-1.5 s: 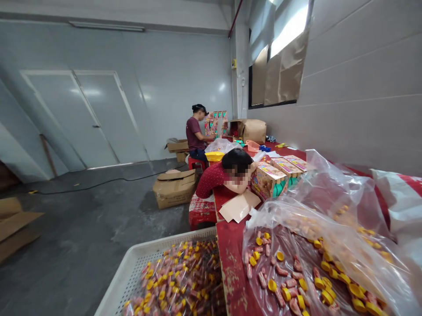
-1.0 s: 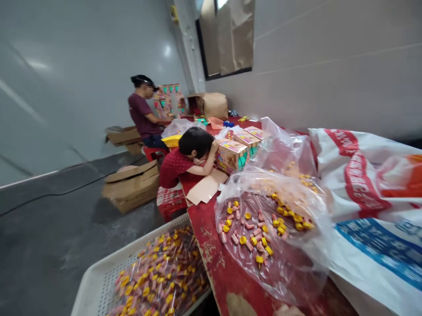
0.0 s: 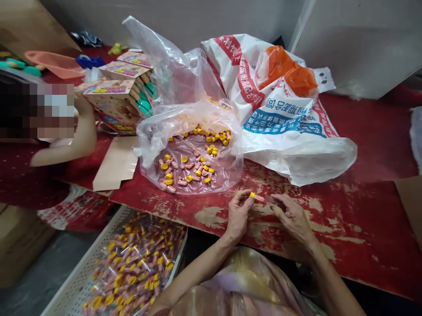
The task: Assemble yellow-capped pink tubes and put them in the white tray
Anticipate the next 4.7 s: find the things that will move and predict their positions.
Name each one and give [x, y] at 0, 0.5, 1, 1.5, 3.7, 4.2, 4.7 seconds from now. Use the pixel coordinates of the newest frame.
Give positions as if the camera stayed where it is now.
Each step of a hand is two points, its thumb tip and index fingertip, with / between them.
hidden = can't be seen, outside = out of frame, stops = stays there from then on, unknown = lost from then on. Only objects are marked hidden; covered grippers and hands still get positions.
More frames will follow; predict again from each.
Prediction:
yellow-capped pink tube: [256, 197] [250, 197] [257, 203] [266, 212] hidden hidden hidden
clear plastic tube cover: [273, 204] [265, 201] [262, 205] hidden hidden hidden hidden
yellow-capped pink tube: hidden hidden hidden hidden hidden [205, 161] [236, 191]
left hand: [255, 197]/[251, 191] [249, 198]/[245, 195] [252, 206]/[258, 199] [255, 215]/[262, 213] [216, 158]/[214, 153] [207, 157]/[206, 159] [238, 194]/[233, 187]
right hand: [275, 207]/[271, 198] [268, 207]/[263, 198] [261, 208]/[257, 201] [270, 210]/[266, 210] unknown

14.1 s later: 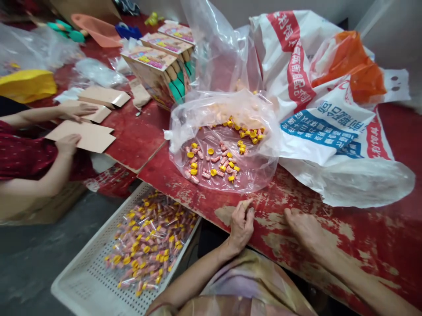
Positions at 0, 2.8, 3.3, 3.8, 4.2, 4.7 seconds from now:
yellow-capped pink tube: hidden [262, 207] [257, 206] [269, 212] [271, 217] [292, 222]
left hand: [250, 209]/[253, 200] [263, 209]/[262, 202] [261, 210]/[261, 202] [271, 215]/[267, 207] [271, 218]/[272, 210] [273, 224]/[277, 211]

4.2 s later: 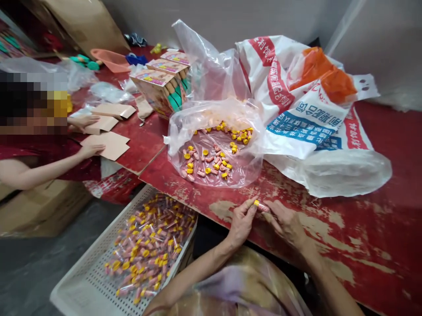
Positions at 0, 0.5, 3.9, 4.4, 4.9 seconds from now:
yellow-capped pink tube: [260, 205] [284, 214] hidden hidden hidden
left hand: [258, 206]/[260, 199] [263, 213]/[267, 201] unknown
right hand: [267, 212]/[264, 203] [284, 215]/[288, 219] unknown

